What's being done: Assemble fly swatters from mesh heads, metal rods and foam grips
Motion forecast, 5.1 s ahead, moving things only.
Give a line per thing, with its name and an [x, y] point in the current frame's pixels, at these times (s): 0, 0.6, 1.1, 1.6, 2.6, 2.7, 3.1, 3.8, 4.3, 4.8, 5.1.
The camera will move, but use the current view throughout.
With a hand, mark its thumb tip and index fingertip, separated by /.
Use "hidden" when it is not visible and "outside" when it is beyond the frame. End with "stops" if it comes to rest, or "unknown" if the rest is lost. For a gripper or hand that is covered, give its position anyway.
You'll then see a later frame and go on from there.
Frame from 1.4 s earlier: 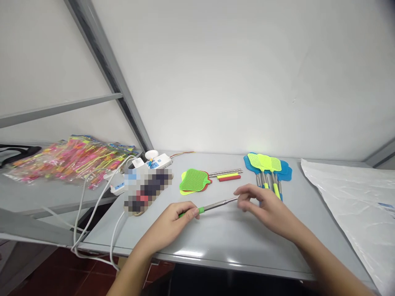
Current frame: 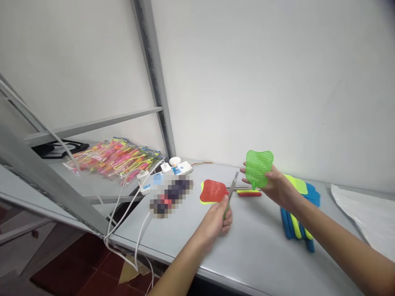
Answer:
green mesh swatter head: [259, 169] [303, 165] [294, 166] [294, 165] [293, 169] [294, 168] [287, 177] [283, 168] [298, 166] [315, 155] [333, 150]
metal rod with green grip: [230, 196] [265, 198] [263, 198] [261, 197] [252, 194] [256, 194] [250, 215] [260, 211] [266, 207] [271, 199] [278, 197]
left hand: [228, 195]/[226, 217] [262, 198]/[261, 215] [260, 197]/[261, 214] [259, 198]/[259, 214] [253, 198]/[247, 205] [257, 198]/[253, 205] [260, 196]/[268, 199] [265, 202]/[268, 213] [268, 207]/[267, 218] stops
right hand: [262, 172]/[254, 156] [306, 168]/[292, 168] [296, 170]/[293, 183] [295, 168]/[292, 186] [284, 175]/[288, 197] [278, 181]/[282, 199] [266, 198]/[271, 210] [268, 187]/[272, 198] [279, 180]/[276, 189] [294, 170]/[293, 180] [311, 162]/[307, 167]

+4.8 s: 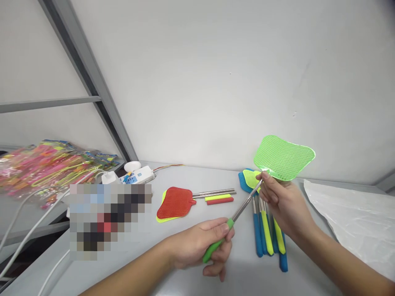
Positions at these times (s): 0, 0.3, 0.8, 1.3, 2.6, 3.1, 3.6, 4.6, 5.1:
green mesh swatter head: [283, 158] [304, 149] [389, 123] outside hidden hidden hidden [277, 158] [259, 174]
metal rod with green grip: [235, 218] [242, 216] [269, 193] [260, 202] [267, 178] [278, 186] [284, 171] [214, 196] [209, 206]
left hand: [230, 224]/[227, 241] [230, 228]/[226, 247] [219, 221]/[210, 242] [214, 219]/[210, 240] [181, 202]/[177, 217] [196, 210]/[194, 227] [193, 204]/[195, 218] [200, 203]/[200, 221] [205, 206]/[203, 224]
right hand: [261, 176]/[262, 188] [280, 165]/[276, 171] [360, 139]/[349, 149] [286, 186]/[267, 198] unknown

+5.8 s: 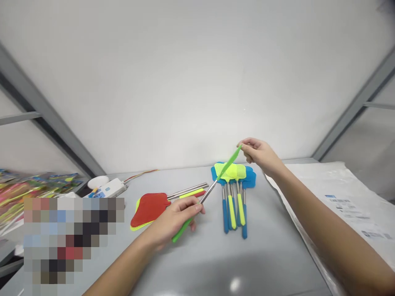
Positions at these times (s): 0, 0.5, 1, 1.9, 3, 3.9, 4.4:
green mesh swatter head: [230, 161] [236, 161] [230, 167] [228, 173] stops
metal rod with green grip: [200, 203] [244, 195] [240, 195] [211, 207] stops
red mesh swatter head: [150, 209] [150, 209] [150, 209] [150, 209] [150, 209] [145, 223] [149, 250]
telescopic metal rod: [188, 192] [188, 192] [188, 192] [188, 192] [189, 192] [212, 219] [222, 224]
left hand: [204, 205]/[202, 213] [240, 193]/[234, 199] [241, 191]/[236, 193] [196, 212]/[193, 209] [171, 202]/[173, 203] [159, 222]/[152, 205] [166, 237]/[173, 226]
right hand: [241, 143]/[239, 147] [241, 154]/[241, 153] [236, 161]/[237, 156] [190, 191]/[192, 194] [178, 191]/[179, 191] [205, 226]/[192, 226] [211, 231]/[201, 228]

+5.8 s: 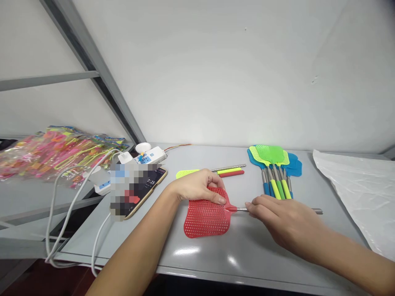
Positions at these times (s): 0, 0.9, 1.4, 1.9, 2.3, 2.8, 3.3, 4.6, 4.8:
red mesh swatter head: [207, 214] [224, 151] [185, 145] [163, 136] [153, 132] [138, 126] [136, 127] [197, 139] [197, 134]
telescopic metal rod: [278, 210] [271, 180] [223, 179] [205, 173] [197, 170] [192, 174] [196, 175] [222, 176] [223, 178]
red foam grip: [231, 173] [231, 173] [231, 173] [231, 173] [224, 179] [219, 202] [222, 200] [232, 196] [232, 195]
left hand: [227, 204]/[225, 199] [190, 140]/[212, 152] [209, 159]/[222, 166] [189, 153]/[201, 162] [179, 150]/[192, 161] [165, 149]/[182, 159] [169, 149]/[184, 159] [226, 174]/[234, 190] [209, 168]/[227, 178]
right hand: [265, 211]/[251, 211] [263, 181]/[258, 175] [235, 182]/[229, 175] [233, 180]/[234, 177] [231, 178]/[230, 181] [217, 201]/[216, 206] [216, 202]/[211, 205] [218, 196]/[212, 192] [221, 196]/[219, 200]

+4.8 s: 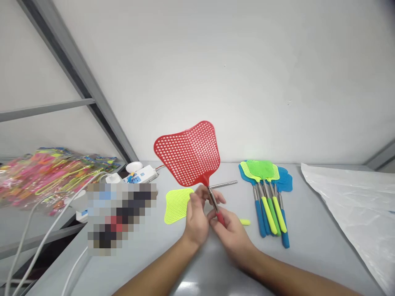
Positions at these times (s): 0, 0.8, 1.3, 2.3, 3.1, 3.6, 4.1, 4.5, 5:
red mesh swatter head: [189, 154] [259, 136] [240, 139] [242, 184] hidden hidden hidden hidden hidden
telescopic metal rod: [213, 199] [244, 195] [236, 193] [213, 260] outside hidden hidden hidden hidden
red foam grip: [221, 220] [232, 222] [223, 221] hidden hidden hidden hidden hidden hidden
yellow foam grip: [243, 222] [207, 181] [204, 187] stops
left hand: [195, 192]/[215, 200] [207, 186]/[206, 185] [201, 183]/[206, 185] [226, 227]/[224, 257] unknown
right hand: [211, 220]/[209, 224] [226, 212]/[222, 215] [221, 212]/[218, 215] [248, 189]/[227, 189] unknown

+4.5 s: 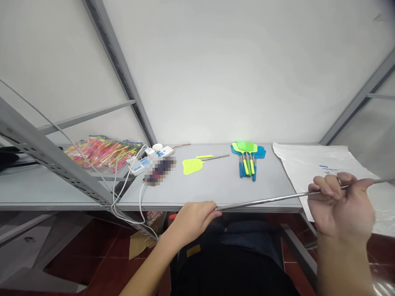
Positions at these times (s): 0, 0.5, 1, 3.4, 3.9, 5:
telescopic metal rod: [290, 197] [279, 211] [280, 200] [242, 166] [243, 163] [229, 165]
red foam grip: [173, 217] [180, 216] [197, 201] [190, 171] [188, 170] [198, 175]
left hand: [220, 213]/[213, 219] [225, 217]/[216, 220] [196, 201]/[194, 205] [180, 164]/[185, 174] [182, 163]/[181, 175] [192, 168]/[192, 181]

